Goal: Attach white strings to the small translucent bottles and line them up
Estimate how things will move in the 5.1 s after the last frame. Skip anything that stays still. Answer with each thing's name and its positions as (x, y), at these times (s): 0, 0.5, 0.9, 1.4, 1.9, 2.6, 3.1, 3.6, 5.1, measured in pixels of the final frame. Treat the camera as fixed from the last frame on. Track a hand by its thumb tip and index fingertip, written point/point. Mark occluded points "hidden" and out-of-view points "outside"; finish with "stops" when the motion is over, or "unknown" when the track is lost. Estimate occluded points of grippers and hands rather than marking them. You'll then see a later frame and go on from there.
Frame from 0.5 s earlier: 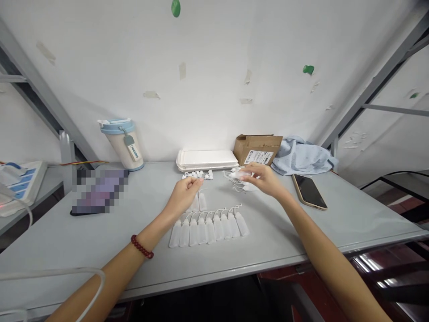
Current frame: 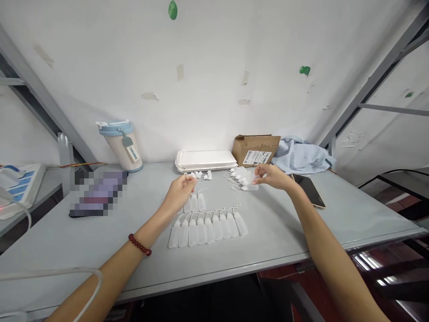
small translucent bottle: (241, 224) (241, 224) (241, 224) (241, 224) (242, 224) (227, 194) (222, 198) (221, 194) (221, 192)
left hand: (198, 180)/(196, 183) (194, 178)/(193, 182) (188, 177)/(187, 181) (187, 179)/(191, 175) (191, 181)/(192, 179) (208, 190)/(210, 188) (215, 194)/(218, 192) (216, 194)/(218, 198) (216, 193)/(219, 196)
right hand: (252, 181)/(257, 176) (253, 184)/(260, 178) (254, 180)/(264, 176) (245, 210)/(259, 213) (239, 226)/(255, 228) (229, 199)/(234, 204) (221, 200)/(230, 207) (222, 192)/(220, 198) (224, 184)/(226, 190)

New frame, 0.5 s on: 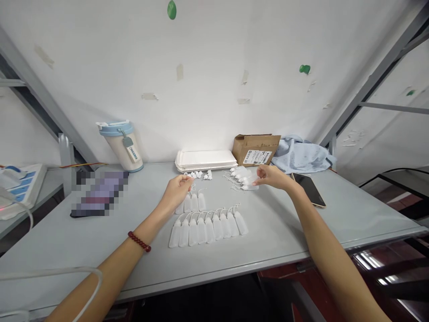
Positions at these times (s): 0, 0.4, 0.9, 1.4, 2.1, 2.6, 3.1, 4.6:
small translucent bottle: (241, 224) (241, 224) (241, 224) (242, 224) (227, 193) (222, 198) (221, 194) (221, 192)
left hand: (194, 178)/(193, 182) (189, 177)/(187, 181) (187, 179)/(191, 175) (191, 181)/(193, 179) (208, 190)/(210, 187) (215, 194)/(218, 192) (216, 194)/(218, 198) (217, 193)/(219, 195)
right hand: (253, 184)/(260, 177) (254, 180)/(264, 175) (245, 209)/(259, 212) (239, 226)/(255, 227) (229, 199)/(234, 203) (221, 200)/(231, 207) (222, 191)/(220, 198) (224, 183)/(226, 190)

